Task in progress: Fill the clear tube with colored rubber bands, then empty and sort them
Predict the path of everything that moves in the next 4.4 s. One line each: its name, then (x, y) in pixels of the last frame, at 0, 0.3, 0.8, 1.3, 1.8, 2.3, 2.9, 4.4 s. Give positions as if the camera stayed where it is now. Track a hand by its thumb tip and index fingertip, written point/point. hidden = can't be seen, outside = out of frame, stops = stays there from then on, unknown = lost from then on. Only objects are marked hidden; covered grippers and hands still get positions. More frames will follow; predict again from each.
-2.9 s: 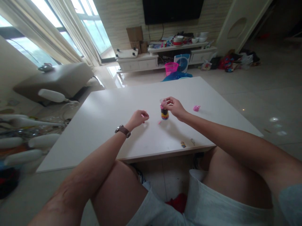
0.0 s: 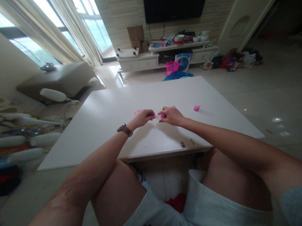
left hand: (154, 118)/(154, 119) (156, 118)/(155, 119) (158, 117)/(157, 117) (159, 116)/(155, 116) (155, 114)/(155, 110) (162, 119)/(162, 111) (146, 105)/(146, 103) (144, 118)/(141, 118)
right hand: (158, 121)/(157, 116) (156, 121)/(157, 117) (157, 121)/(157, 116) (156, 121)/(157, 116) (156, 119)/(157, 116) (157, 119)/(158, 116) (154, 115)/(157, 112) (160, 114)/(162, 110)

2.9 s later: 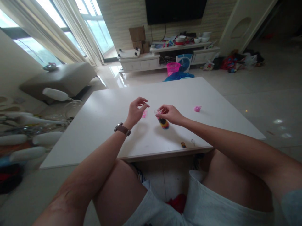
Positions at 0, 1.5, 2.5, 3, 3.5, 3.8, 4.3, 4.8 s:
clear tube of colored rubber bands: (163, 121) (167, 117) (165, 118) (164, 117) (170, 121) (166, 123) (164, 120) (162, 117)
left hand: (147, 106)/(147, 103) (145, 118)/(142, 119) (157, 120)/(156, 121) (161, 118)/(158, 118) (161, 116)/(161, 114) (156, 112)/(157, 111) (142, 107)/(143, 106) (137, 115)/(136, 115)
right hand: (155, 115)/(158, 113) (161, 114)/(163, 110) (163, 120)/(162, 116) (159, 122)/(159, 117) (159, 119)/(160, 115) (156, 117)/(158, 115) (157, 116)/(158, 114) (158, 115)/(160, 111)

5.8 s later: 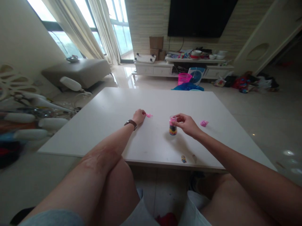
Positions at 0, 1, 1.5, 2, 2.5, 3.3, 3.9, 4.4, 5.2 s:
bunch of pink rubber bands: (148, 116) (149, 117) (152, 115) (162, 120) (166, 124) (168, 123) (169, 123) hidden hidden
left hand: (144, 115)/(145, 115) (151, 117)/(153, 117) (154, 116)/(155, 116) (166, 122)/(165, 120) (169, 124)/(170, 124) (169, 124)/(170, 124) (170, 123)/(170, 121) (174, 127)/(172, 121) (166, 118)/(167, 114)

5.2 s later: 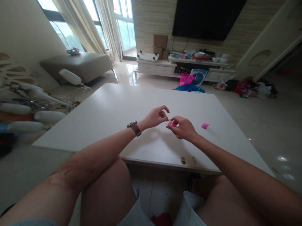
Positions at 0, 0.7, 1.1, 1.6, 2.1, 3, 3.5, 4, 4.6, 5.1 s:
clear tube of colored rubber bands: (173, 126) (173, 124) (173, 125) (173, 125) (166, 123) (164, 125) (164, 128) stops
pink tube cap: (205, 126) (205, 126) (205, 126) (205, 126) (205, 126) (198, 126) (181, 121) stops
left hand: (167, 119)/(169, 114) (149, 119)/(148, 120) (165, 122)/(164, 123) (169, 122)/(170, 126) (167, 126)/(167, 117) (165, 126)/(166, 121) (167, 131)/(168, 127) (167, 133)/(170, 129) (168, 133)/(170, 129) (168, 132)/(170, 127)
right hand: (167, 126)/(170, 122) (168, 126)/(169, 122) (168, 126)/(170, 123) (167, 126)/(169, 123) (168, 117)/(170, 117) (198, 127)/(196, 125) (180, 122)/(178, 118) (179, 125)/(175, 120) (180, 124)/(175, 116) (181, 127)/(175, 114)

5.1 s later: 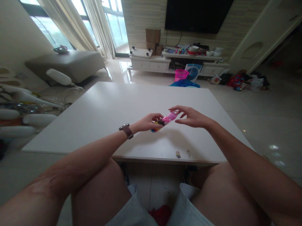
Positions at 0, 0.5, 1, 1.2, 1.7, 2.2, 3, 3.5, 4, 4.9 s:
clear tube of colored rubber bands: (160, 124) (161, 127) (163, 127) (163, 125) (160, 117) (156, 117) (156, 119) (154, 106) stops
pink tube cap: (172, 116) (173, 119) (174, 120) (175, 116) (171, 109) (161, 105) (160, 107) (154, 99) stops
left hand: (162, 127)/(164, 122) (165, 130)/(166, 124) (166, 132)/(167, 125) (166, 129)/(167, 123) (163, 123)/(164, 116) (161, 118)/(162, 113) (160, 118)/(159, 112) (146, 119)/(145, 111) (143, 121)/(144, 113) (163, 154)/(171, 147)
right hand: (175, 122)/(168, 110) (172, 118)/(171, 118) (171, 119)/(174, 123) (172, 120)/(171, 118) (165, 115)/(167, 114) (165, 105)/(163, 103) (158, 114)/(161, 109) (155, 105)/(158, 99) (155, 110)/(159, 104) (149, 167)/(149, 159)

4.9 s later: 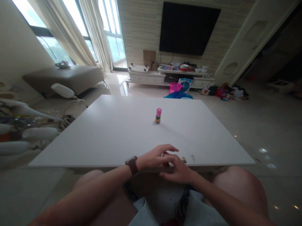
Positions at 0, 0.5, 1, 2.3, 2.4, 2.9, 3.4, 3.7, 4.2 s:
left hand: (174, 159)/(179, 152) (184, 171)/(191, 174) unknown
right hand: (161, 172)/(160, 165) (186, 166)/(183, 182) (182, 161)/(177, 168) (189, 167)/(180, 173) (190, 166)/(181, 173) (191, 166)/(180, 165) (194, 164)/(181, 163) (192, 162)/(187, 169) (191, 174)/(201, 183)

